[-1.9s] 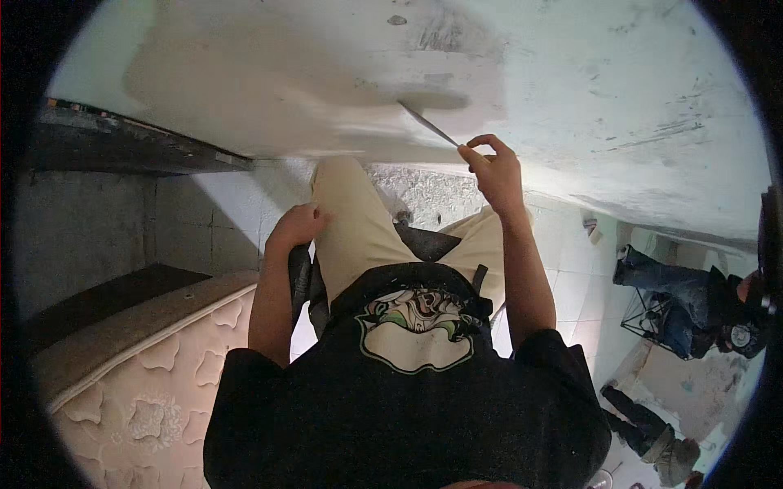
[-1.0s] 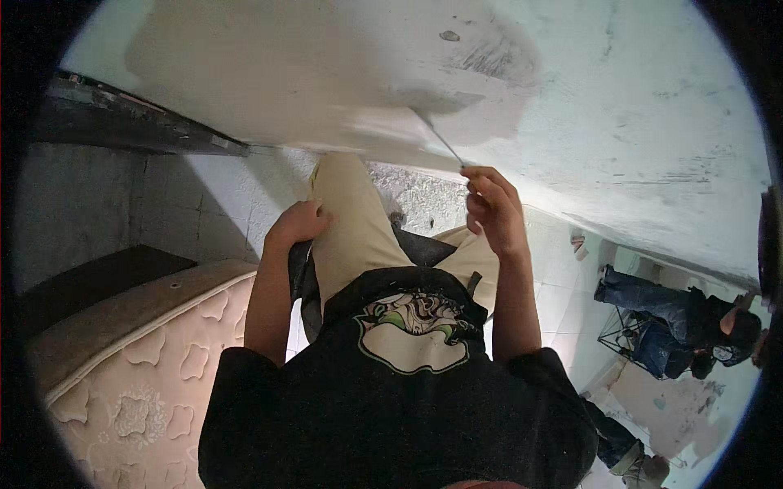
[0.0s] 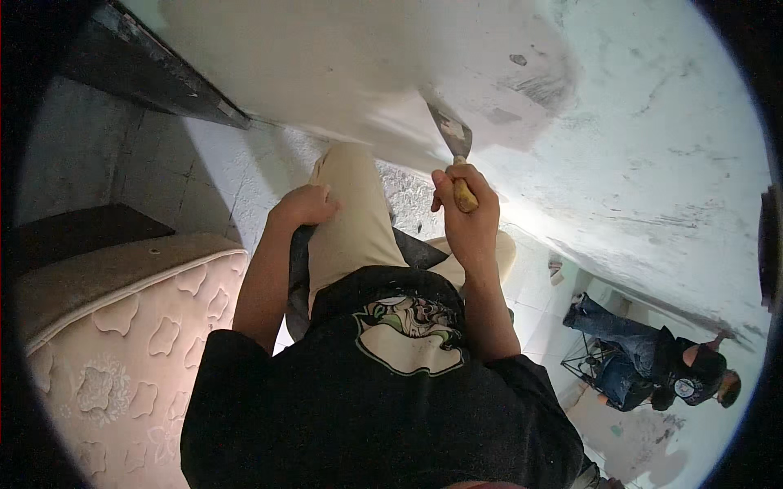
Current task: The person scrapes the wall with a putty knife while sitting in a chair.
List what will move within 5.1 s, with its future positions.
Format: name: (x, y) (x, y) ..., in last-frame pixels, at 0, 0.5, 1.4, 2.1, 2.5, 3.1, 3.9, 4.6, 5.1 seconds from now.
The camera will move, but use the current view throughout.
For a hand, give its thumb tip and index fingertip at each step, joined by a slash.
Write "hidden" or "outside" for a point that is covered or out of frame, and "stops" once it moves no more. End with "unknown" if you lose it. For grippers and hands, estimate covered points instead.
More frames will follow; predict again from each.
right hand: (436, 174)/(441, 178) (435, 162)/(436, 172) (445, 168)/(443, 175) (452, 166)/(448, 172) (473, 170)/(464, 176) (514, 172)/(490, 169) (482, 166)/(470, 160) (466, 185)/(454, 170) (481, 177)/(466, 165)

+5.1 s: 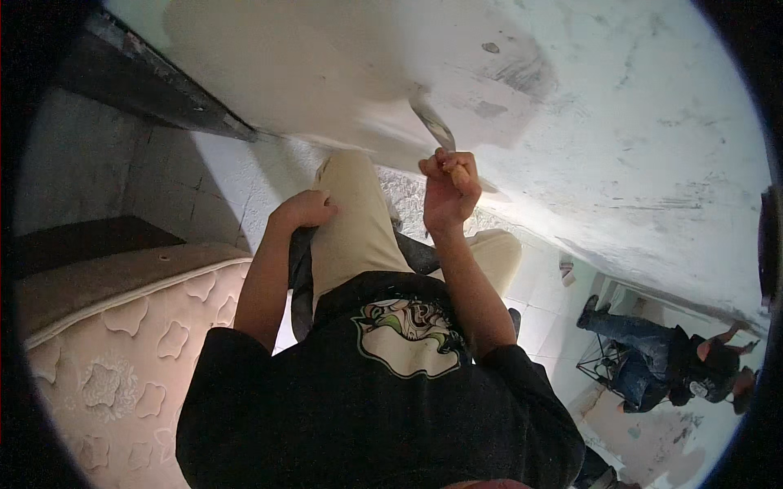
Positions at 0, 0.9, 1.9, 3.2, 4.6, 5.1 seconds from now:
putty knife with wooden handle: (447, 141) (447, 139) (436, 140) (440, 133) (412, 119) (416, 123)
right hand: (469, 174)/(453, 164) (475, 168)/(456, 159) (470, 160)/(453, 158) (461, 163)/(445, 157) (415, 142)/(415, 143) (416, 137)/(417, 142)

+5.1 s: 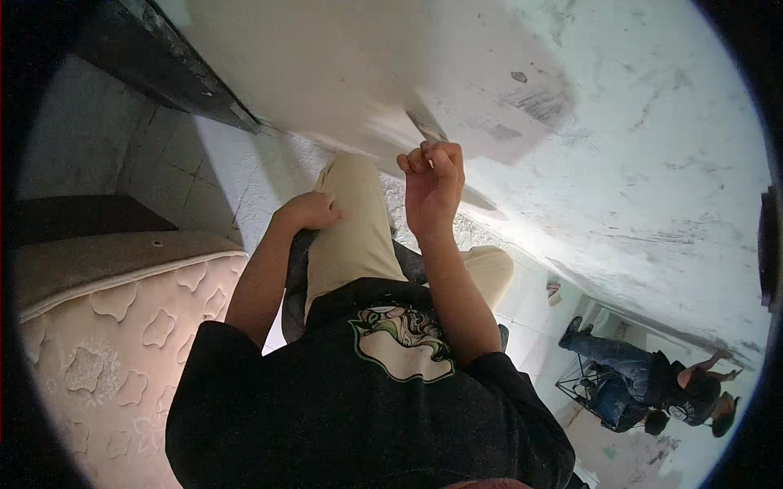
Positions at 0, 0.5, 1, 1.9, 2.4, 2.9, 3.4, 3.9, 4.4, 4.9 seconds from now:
putty knife with wooden handle: (434, 136) (445, 138) (429, 131) (430, 129) (456, 148) (466, 158) (453, 143) (440, 136) (436, 130) (434, 126)
right hand: (433, 150)/(433, 154) (438, 161)/(440, 158) (422, 148)/(424, 147) (416, 160)/(416, 156) (451, 179)/(443, 174) (470, 177)/(460, 177) (458, 168)/(449, 163) (450, 166)/(429, 155) (446, 156)/(420, 149) (450, 152)/(423, 143)

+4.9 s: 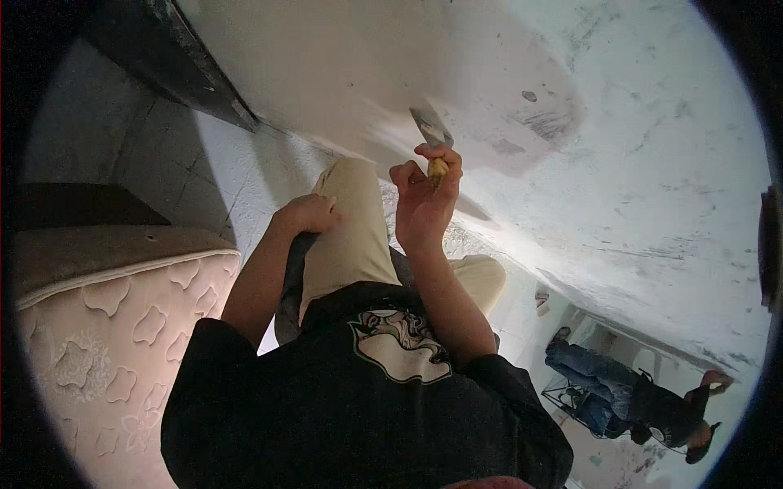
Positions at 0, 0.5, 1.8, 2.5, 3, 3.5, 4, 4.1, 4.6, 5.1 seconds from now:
putty knife with wooden handle: (438, 138) (438, 140) (478, 197) (483, 191) stops
right hand: (453, 165)/(426, 154) (440, 164)/(423, 156) (454, 227)/(464, 216) (455, 218)/(463, 213) (457, 214)/(463, 209) (455, 211)/(460, 207) (454, 208)/(462, 202) (450, 209)/(458, 203) (461, 211)/(469, 205) (456, 211)/(463, 206)

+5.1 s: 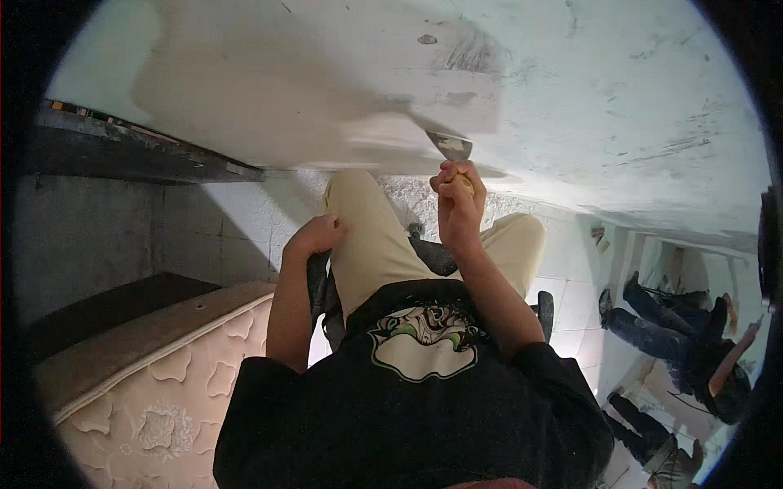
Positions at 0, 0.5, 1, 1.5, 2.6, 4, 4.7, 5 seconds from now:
putty knife with wooden handle: (456, 154) (467, 152) (470, 168) (465, 158) (451, 162) (498, 172) (499, 162) (489, 159)
right hand: (443, 186)/(448, 178) (454, 180)/(456, 171) (476, 189)/(472, 180) (466, 185)/(459, 184) (447, 182)/(444, 183) (499, 192)/(505, 187) (508, 201)/(512, 191) (495, 189)/(499, 181)

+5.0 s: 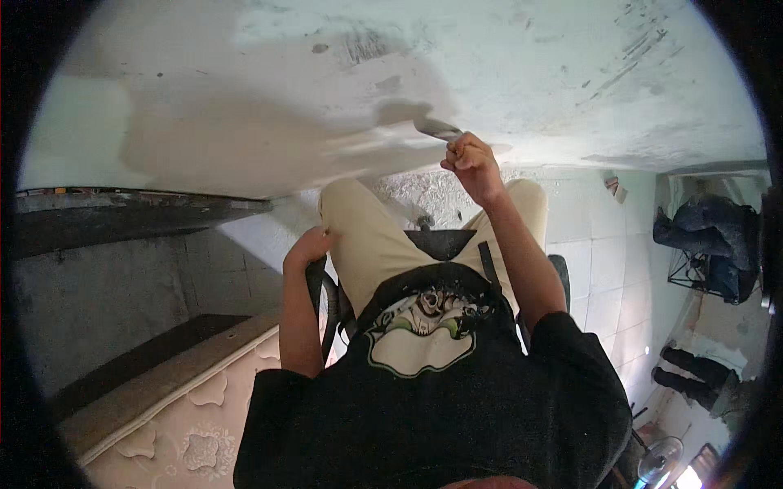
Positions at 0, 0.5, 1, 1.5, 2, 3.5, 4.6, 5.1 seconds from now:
putty knife with wooden handle: (450, 134) (461, 132) (466, 137) (461, 133) (443, 134) (467, 142) (462, 138) (465, 135)
right hand: (465, 162)/(468, 153) (484, 162)/(483, 150) (482, 173)/(484, 161) (471, 165)/(475, 154) (459, 149)/(457, 151) (487, 158)/(468, 156) (481, 149)/(466, 151) (483, 146)/(470, 149)

